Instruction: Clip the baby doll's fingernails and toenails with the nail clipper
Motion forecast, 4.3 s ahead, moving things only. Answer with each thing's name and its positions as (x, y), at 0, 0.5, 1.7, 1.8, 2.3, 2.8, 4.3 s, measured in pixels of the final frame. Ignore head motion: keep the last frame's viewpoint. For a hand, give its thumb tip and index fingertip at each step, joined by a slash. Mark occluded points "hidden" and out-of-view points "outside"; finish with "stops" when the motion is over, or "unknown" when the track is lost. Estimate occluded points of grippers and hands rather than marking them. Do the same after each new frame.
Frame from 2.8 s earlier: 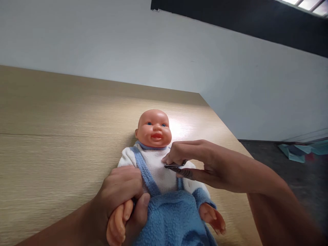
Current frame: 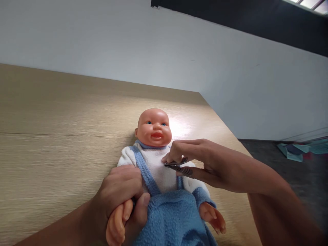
metal nail clipper: (177, 167) (179, 164) (178, 164) (178, 164) (180, 162) (178, 164) (190, 155)
right hand: (180, 170)/(171, 167) (182, 169)/(173, 164) (179, 168)/(170, 163) (179, 169)/(171, 163) (182, 169)/(172, 162) (183, 169)/(169, 160) (191, 162)/(182, 152)

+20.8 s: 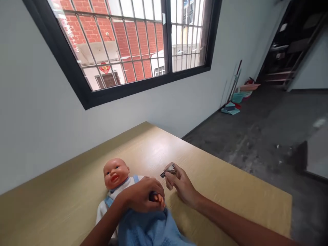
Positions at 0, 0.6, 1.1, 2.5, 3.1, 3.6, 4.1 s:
metal nail clipper: (168, 171) (165, 177) (157, 179) (158, 189) (156, 187) (155, 198) (153, 197)
baby doll in blue overalls: (134, 210) (134, 215) (131, 211) (128, 208) (128, 210) stops
left hand: (161, 210)/(161, 203) (150, 195)/(151, 197) (156, 196)/(146, 198) (153, 195)/(155, 193) (156, 199)/(155, 200) (153, 203)/(154, 201) (153, 203)/(155, 199)
right hand: (165, 172)/(164, 174) (161, 182)/(162, 177) (154, 183)/(156, 175) (154, 209)/(153, 183) (152, 198)/(153, 185) (149, 215)/(154, 199) (150, 212)/(149, 201)

